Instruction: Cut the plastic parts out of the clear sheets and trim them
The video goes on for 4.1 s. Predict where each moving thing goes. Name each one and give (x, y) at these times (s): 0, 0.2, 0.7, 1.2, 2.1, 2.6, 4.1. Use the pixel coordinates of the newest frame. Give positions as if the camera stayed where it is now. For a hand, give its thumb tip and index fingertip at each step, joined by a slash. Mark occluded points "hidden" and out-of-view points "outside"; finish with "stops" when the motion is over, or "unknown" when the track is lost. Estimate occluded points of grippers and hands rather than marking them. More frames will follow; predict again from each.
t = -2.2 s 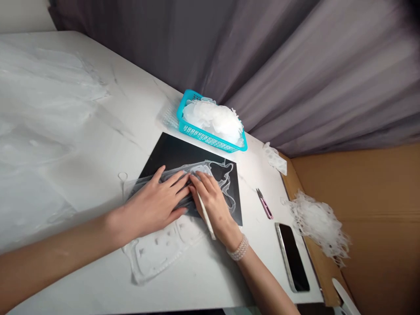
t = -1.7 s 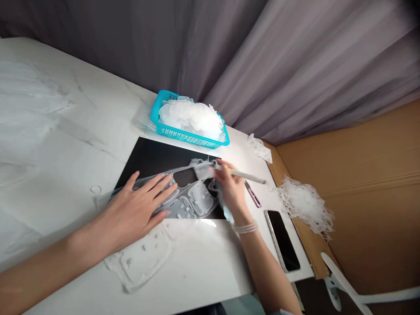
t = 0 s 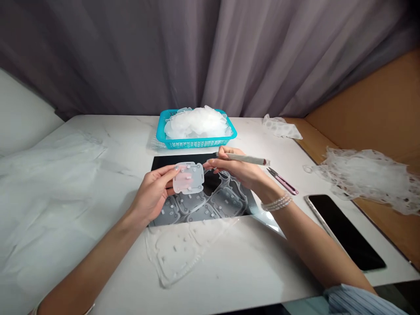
white craft knife: (241, 158) (238, 162) (240, 160) (243, 168) (233, 168) (223, 143) (238, 165)
clear molded plastic sheet: (194, 219) (192, 219) (192, 219) (192, 219) (192, 219) (185, 218) (189, 199)
translucent square plastic part: (188, 178) (189, 179) (190, 178) (200, 164) (191, 179) (202, 116) hidden
translucent square plastic part: (226, 201) (226, 201) (226, 201) (226, 201) (226, 201) (226, 201) (222, 185)
translucent square plastic part: (191, 200) (191, 200) (191, 200) (191, 200) (191, 200) (191, 200) (185, 181)
translucent square plastic part: (205, 224) (205, 224) (205, 224) (205, 224) (205, 224) (205, 224) (204, 203)
left hand: (184, 166)/(187, 167) (184, 166)/(189, 167) (183, 166)/(189, 166) (172, 162)/(186, 163) (172, 161)/(193, 163) (185, 172)/(191, 166) (172, 170)/(177, 172)
right hand: (211, 160)/(228, 159) (203, 170)/(223, 165) (203, 168)/(225, 164) (201, 164)/(226, 164) (202, 174)/(219, 165) (212, 119)/(215, 131) (227, 158)/(236, 156)

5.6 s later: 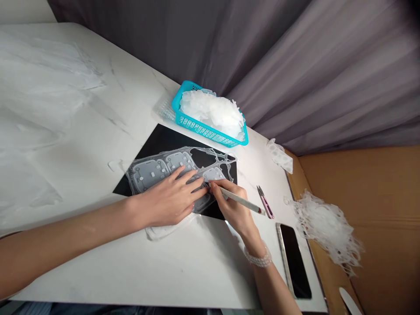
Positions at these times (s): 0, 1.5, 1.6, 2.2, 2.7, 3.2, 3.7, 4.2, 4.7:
white craft knife: (236, 198) (284, 191) (294, 195) (249, 199) (253, 194) (266, 208) (276, 211) (291, 215) (261, 197)
clear molded plastic sheet: (174, 186) (173, 182) (177, 183) (180, 184) (191, 186) (191, 191) stops
translucent square plastic part: (213, 178) (247, 175) (251, 171) (215, 196) (200, 163) (211, 183) (222, 181) (211, 185) (218, 182)
left hand: (195, 199)/(205, 189) (196, 197)/(206, 184) (210, 187)/(211, 176) (225, 190)/(223, 190) (205, 151)/(207, 149) (210, 162)/(219, 165) (207, 164)/(211, 162) (195, 159)/(217, 172) (203, 160)/(209, 167)
right hand: (212, 183)/(206, 186) (271, 174)/(264, 170) (271, 176)/(261, 169) (229, 178)/(243, 191) (242, 178)/(252, 188) (232, 186)/(247, 194) (241, 183)/(257, 195) (255, 180)/(268, 198) (234, 176)/(251, 187)

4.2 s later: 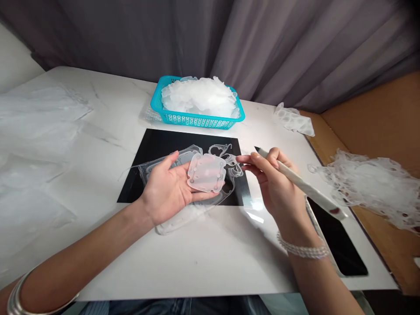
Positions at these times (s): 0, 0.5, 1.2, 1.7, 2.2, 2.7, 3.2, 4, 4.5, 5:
white craft knife: (301, 184) (262, 173) (266, 121) (234, 155) (254, 139) (205, 167) (200, 170) (189, 199) (274, 158) (230, 208)
clear molded plastic sheet: (183, 185) (183, 185) (185, 183) (185, 183) (177, 184) (175, 185) (170, 182) (170, 182) (179, 177) (174, 180)
translucent square plastic part: (174, 159) (174, 159) (174, 159) (189, 163) (181, 165) (179, 160) (179, 160) (179, 160) (227, 148) (182, 173)
left hand: (182, 152)/(212, 159) (189, 150)/(205, 156) (178, 155)/(183, 145) (175, 151)/(182, 151) (165, 169)/(184, 165) (155, 180)/(175, 178) (157, 185)/(173, 184) (155, 181)/(176, 174) (153, 182)/(178, 171) (193, 152)/(196, 166)
right hand: (249, 155)/(270, 171) (227, 158)/(250, 165) (250, 111)/(261, 120) (217, 151)/(231, 146) (244, 128)/(256, 133) (177, 160)/(178, 159) (175, 163)/(171, 164) (175, 174)/(166, 166) (244, 146)/(245, 142) (185, 185)/(165, 171)

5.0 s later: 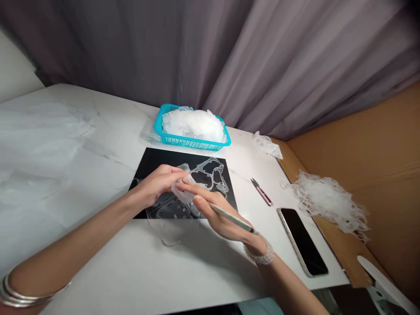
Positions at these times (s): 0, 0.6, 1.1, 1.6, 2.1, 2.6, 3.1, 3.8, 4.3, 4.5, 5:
white craft knife: (226, 215) (214, 176) (221, 169) (222, 172) (214, 183) (256, 188) (252, 190) (235, 189) (233, 190) (237, 187) (228, 208)
clear molded plastic sheet: (178, 194) (184, 196) (186, 195) stops
translucent square plastic part: (186, 189) (185, 187) (182, 179) (178, 184) (180, 187) (188, 186) (192, 186) (186, 178) (189, 174) (192, 173) (194, 168)
left hand: (194, 171)/(194, 183) (188, 177)/(190, 178) (183, 168)/(184, 168) (191, 178)/(185, 176) (196, 183)/(191, 182) (197, 178)/(203, 173) (195, 174)/(204, 169) (183, 168)/(186, 156) (180, 168)/(180, 153) (180, 169)/(180, 153) (169, 157)/(182, 161)
right hand: (193, 198)/(175, 186) (196, 170)/(210, 171) (198, 164)/(212, 167) (192, 171)/(211, 168) (197, 176)/(207, 173) (211, 173)/(235, 176) (209, 177)/(232, 183) (200, 179)/(219, 182) (199, 179)/(216, 183) (205, 175)/(219, 179) (200, 181)/(218, 193)

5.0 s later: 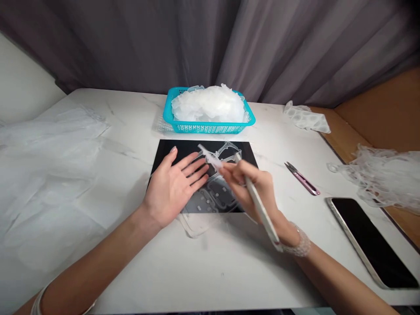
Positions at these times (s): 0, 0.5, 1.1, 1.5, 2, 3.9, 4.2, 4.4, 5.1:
white craft knife: (259, 205) (288, 174) (265, 178) (253, 183) (268, 186) (277, 131) (268, 184) (250, 188) (243, 204)
clear molded plastic sheet: (203, 186) (203, 186) (203, 186) (203, 186) (203, 186) (204, 173) (194, 178) stops
translucent square plastic part: (211, 157) (207, 170) (204, 168) (202, 163) (201, 163) hidden hidden hidden hidden
translucent square plastic part: (223, 192) (223, 192) (223, 192) (223, 192) (223, 192) (222, 181) (216, 181) (217, 178) (217, 178)
left hand: (181, 147)/(197, 150) (173, 147)/(205, 149) (172, 143)/(205, 145) (199, 164)/(201, 140) (191, 155)/(200, 142) (182, 150)/(187, 151) (199, 206)/(210, 197) (200, 209)/(213, 193) (201, 209)/(212, 198)
right hand: (220, 172)/(244, 186) (243, 151)/(263, 166) (220, 170)/(241, 174) (211, 183)/(232, 176) (229, 158)/(251, 174) (277, 122)/(276, 130) (238, 165)/(226, 161) (215, 180)/(210, 179) (212, 191)/(204, 195)

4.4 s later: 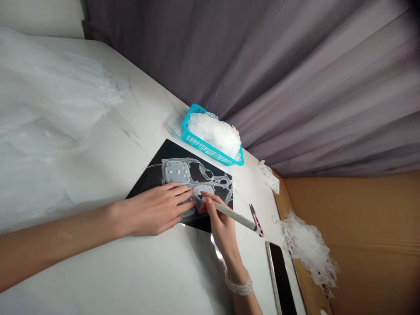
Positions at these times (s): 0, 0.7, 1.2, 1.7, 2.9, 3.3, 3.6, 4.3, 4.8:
white craft knife: (232, 214) (224, 226) (198, 241) (197, 246) (199, 225) (279, 222) (276, 270) (240, 215) (259, 222)
clear molded plastic sheet: (186, 186) (185, 185) (185, 185) (185, 185) (185, 185) (193, 187) (205, 192) (193, 184) (196, 190)
translucent square plastic part: (203, 196) (203, 196) (203, 196) (203, 196) (203, 196) (240, 203) (212, 208) (211, 201) (206, 195)
left hand: (182, 218)/(197, 207) (184, 218)/(196, 211) (182, 216)/(191, 202) (181, 217)/(193, 202) (177, 216)/(195, 204) (184, 213)/(198, 203) (223, 191)/(222, 206) (219, 200)/(213, 204) (208, 182)/(217, 186)
right hand: (207, 197)/(200, 194) (201, 206)/(191, 206) (196, 209)/(190, 193) (195, 212)/(193, 197) (200, 200)/(193, 189) (270, 205)/(259, 200) (231, 234)/(220, 217) (228, 199)/(238, 206) (230, 197)/(241, 208)

